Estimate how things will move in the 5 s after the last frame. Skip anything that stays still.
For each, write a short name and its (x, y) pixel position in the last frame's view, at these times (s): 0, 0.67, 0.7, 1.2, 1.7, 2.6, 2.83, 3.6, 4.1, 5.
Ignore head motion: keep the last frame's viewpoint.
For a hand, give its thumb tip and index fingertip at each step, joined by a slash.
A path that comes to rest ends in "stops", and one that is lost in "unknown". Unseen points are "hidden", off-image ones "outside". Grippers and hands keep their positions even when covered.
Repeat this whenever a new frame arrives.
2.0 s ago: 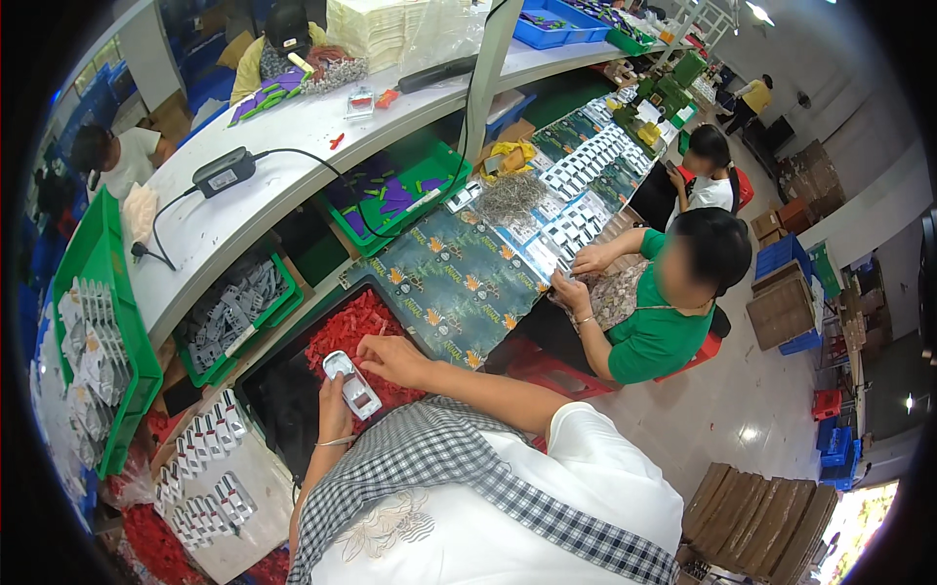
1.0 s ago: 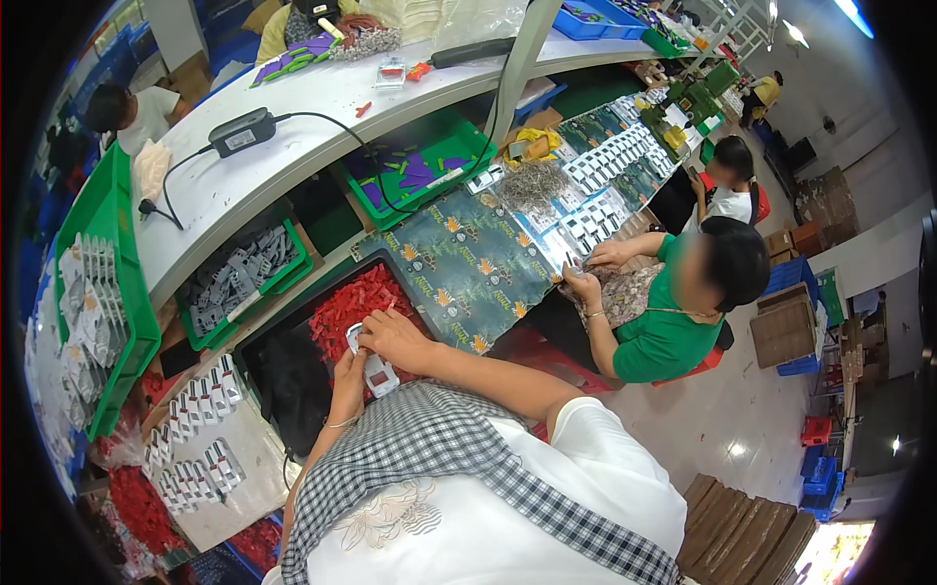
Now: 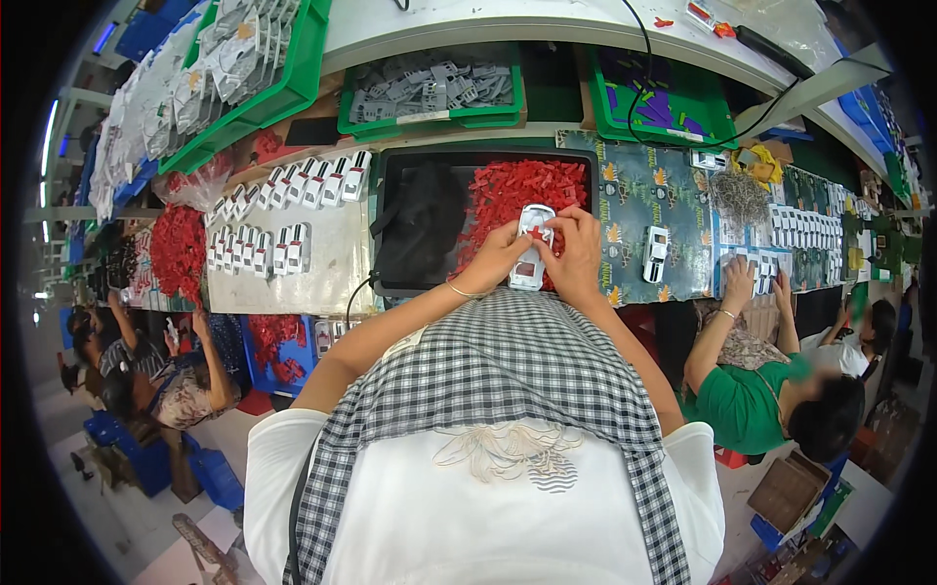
white toy car shell: (531, 247) (528, 249) (528, 249) (498, 247) (440, 245) (335, 234) (303, 236) (277, 240) stops
white toy car shell: (656, 253) (656, 253) (656, 253) (656, 253) (656, 253) (656, 253) (656, 253) (660, 252) (646, 236) (478, 240)
left hand: (531, 236)/(539, 234) (533, 245)/(534, 234) (532, 246)/(533, 235) (511, 238)/(503, 239) (453, 243)/(450, 238) (353, 249)/(341, 228) (326, 250)/(309, 231) (354, 231)/(347, 211) (487, 244)/(502, 223) (478, 218)/(485, 215)
right hand: (540, 242)/(553, 226) (537, 239)/(544, 223) (537, 240)/(544, 223) (517, 235)/(522, 220) (473, 245)/(477, 225) (487, 230)/(486, 227) (487, 234)/(488, 231) (632, 263)/(660, 254) (632, 256)/(636, 255) (552, 216)/(551, 211)

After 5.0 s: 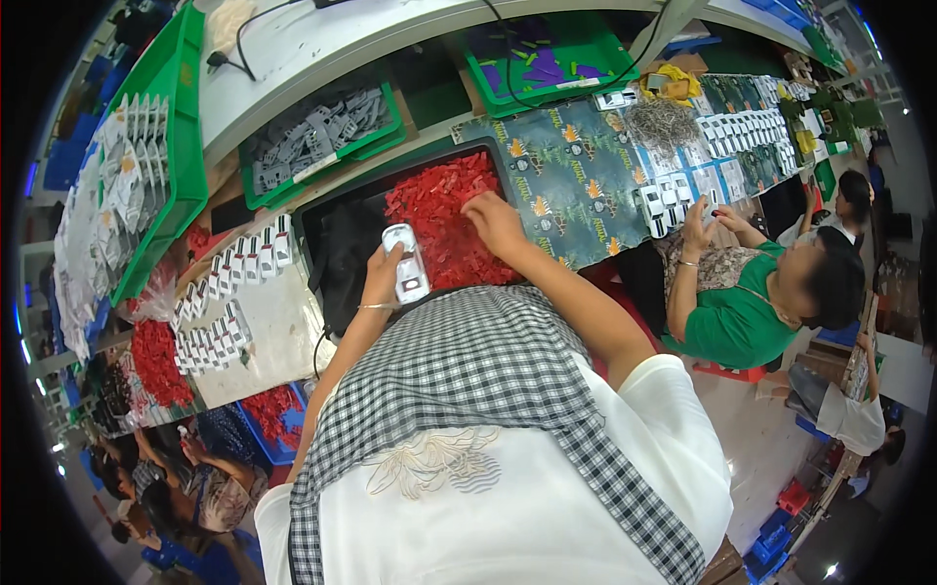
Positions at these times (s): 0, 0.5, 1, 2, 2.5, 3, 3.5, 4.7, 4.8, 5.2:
white toy car shell: (406, 263) (445, 256) (443, 257) (436, 256) (442, 256) (445, 255) (444, 257) (441, 259) (439, 259) (433, 259)
left hand: (400, 242)/(408, 236) (434, 234)/(452, 232) (433, 235)/(449, 235) (421, 236)/(438, 234) (430, 236)/(448, 237) (438, 234)/(452, 235) (446, 236)/(457, 233) (447, 248)/(446, 241) (445, 248)/(443, 241) (437, 250)/(438, 236)
right hand: (471, 214)/(468, 209) (456, 258)/(449, 248) (463, 257)/(459, 248) (479, 227)/(477, 225) (456, 264)/(449, 257) (457, 256)/(456, 247) (458, 248)/(453, 226) (449, 247)/(450, 242) (450, 245)/(449, 241) (441, 246)/(443, 244)

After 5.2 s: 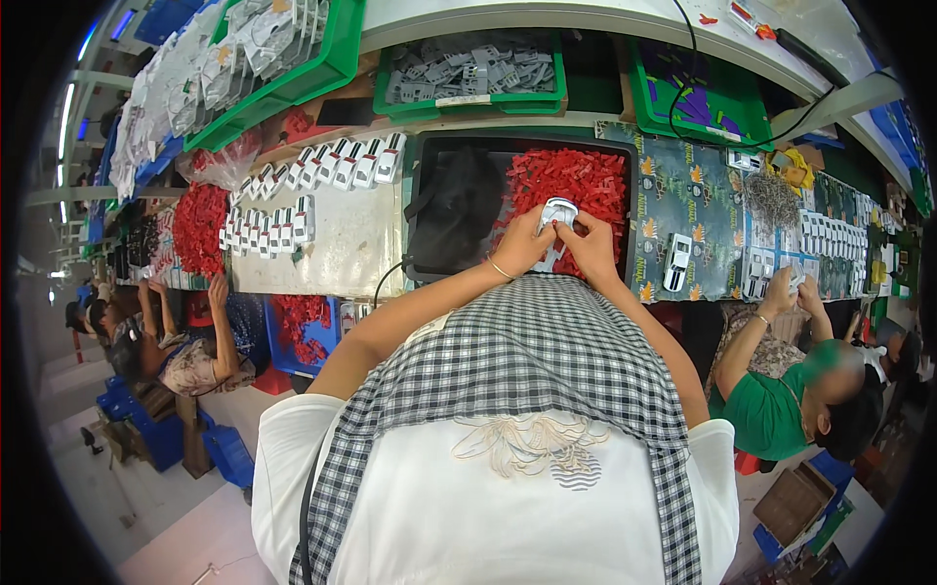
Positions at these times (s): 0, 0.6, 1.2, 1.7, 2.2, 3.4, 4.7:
white toy car shell: (552, 234) (478, 203) (370, 224) (317, 230) stops
white toy car shell: (676, 263) (676, 263) (684, 259) (686, 263) (613, 228) (548, 225) (566, 236)
left hand: (550, 228)/(554, 215) (479, 197)/(473, 189) (383, 241)/(364, 221) (370, 199)/(363, 185) (578, 255)/(604, 234) (547, 209)/(552, 213) (563, 219)/(572, 227)
right hand: (559, 225)/(559, 224) (575, 222)/(575, 209) (667, 274)/(690, 265) (669, 278)/(699, 278) (615, 258)/(618, 247) (599, 234)/(598, 233) (573, 237)/(578, 229)

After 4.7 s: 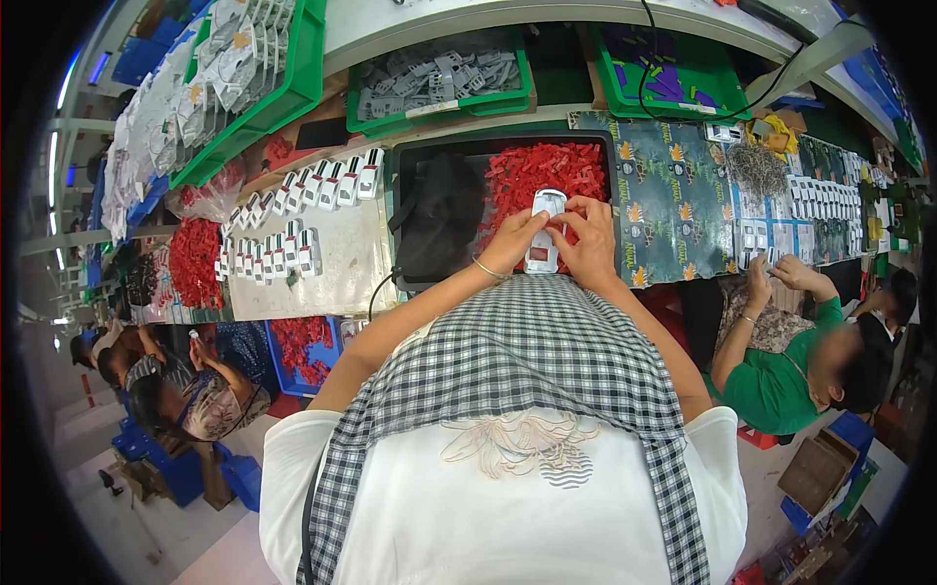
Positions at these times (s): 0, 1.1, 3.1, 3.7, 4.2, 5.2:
white toy car shell: (545, 231) (536, 235) (529, 236) (351, 222) (325, 238) (293, 244)
white toy car shell: hidden (672, 240) (672, 240) (672, 240) (683, 238) (604, 215)
left hand: (543, 214)/(553, 221) (538, 221)/(540, 222) (532, 223)/(531, 221) (366, 224)/(349, 218) (340, 246)/(322, 233) (557, 248)/(575, 227)
right hand: (554, 231)/(559, 222) (541, 234)/(555, 203) (537, 222)/(542, 203) (605, 226)/(612, 215) (671, 252)/(695, 244) (608, 245)/(607, 236)

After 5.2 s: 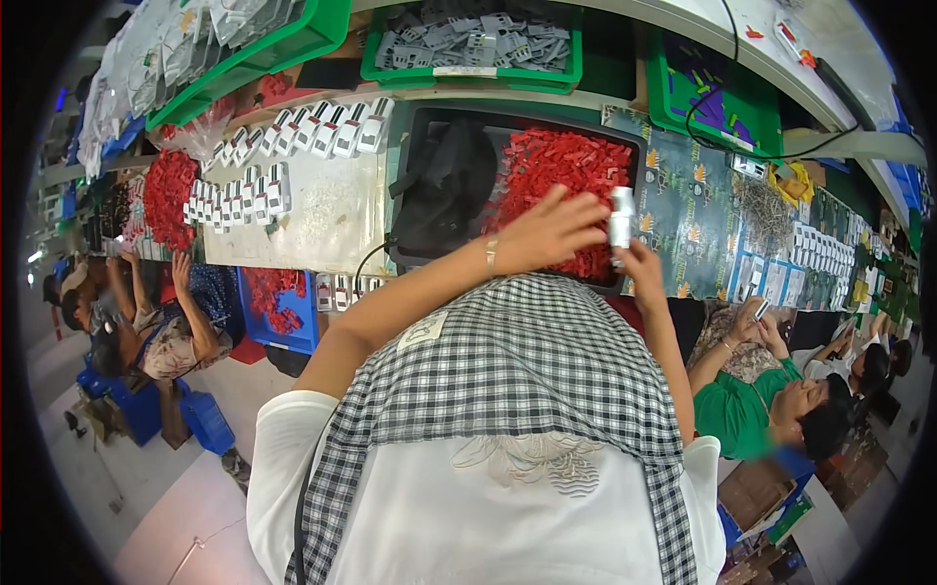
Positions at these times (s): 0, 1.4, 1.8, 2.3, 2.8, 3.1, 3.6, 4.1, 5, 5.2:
white toy car shell: (621, 222) (557, 230) (558, 234) (560, 234) (534, 228) (371, 213) (318, 197) (301, 190) (297, 197) (297, 197)
left hand: (570, 249)/(596, 235) (547, 200)/(557, 213) (553, 204)/(561, 216) (559, 218)/(559, 218) (534, 218)/(533, 215) (365, 200)/(373, 200) (331, 204)/(315, 187) (314, 186)/(296, 173) (493, 247)/(490, 227) (532, 230)/(521, 215)
right hand: (616, 251)/(616, 240) (555, 233)/(552, 223) (560, 229)/(571, 218) (568, 220)/(579, 203) (541, 219)/(548, 206) (516, 171)/(521, 147) (503, 229)/(508, 205) (535, 260)/(529, 246) (660, 269)/(693, 264) (656, 264)/(687, 259)

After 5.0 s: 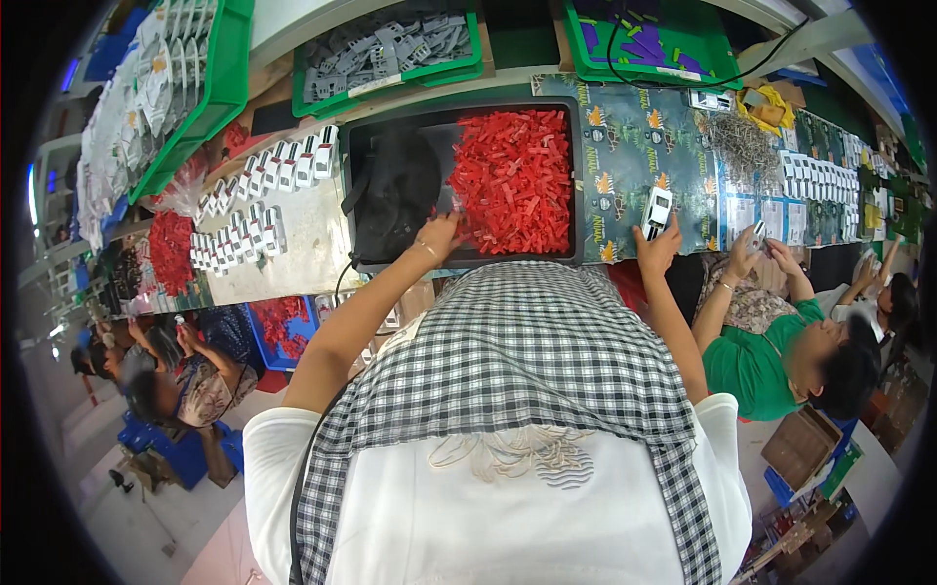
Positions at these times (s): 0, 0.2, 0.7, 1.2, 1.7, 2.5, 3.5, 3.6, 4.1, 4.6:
white toy car shell: (657, 212) (654, 209) (560, 249) (480, 245) (497, 220) (504, 208) (507, 217) stops
left hand: (460, 240)/(453, 222) (491, 216)/(480, 204) (547, 260)/(567, 224) (475, 228)/(482, 229) (481, 199)/(499, 202) (489, 182)/(507, 191) (502, 194)/(512, 204) (502, 193)/(513, 203) (496, 189)/(509, 202) (504, 195)/(514, 201)
right hand: (639, 230)/(674, 217) (635, 226)/(668, 213) (559, 265)/(546, 234) (525, 189)/(522, 184) (511, 218)/(511, 210) (511, 205)/(512, 195) (517, 217)/(518, 210) (517, 216)/(518, 209) (512, 218)/(514, 211) (512, 214)/(519, 198)

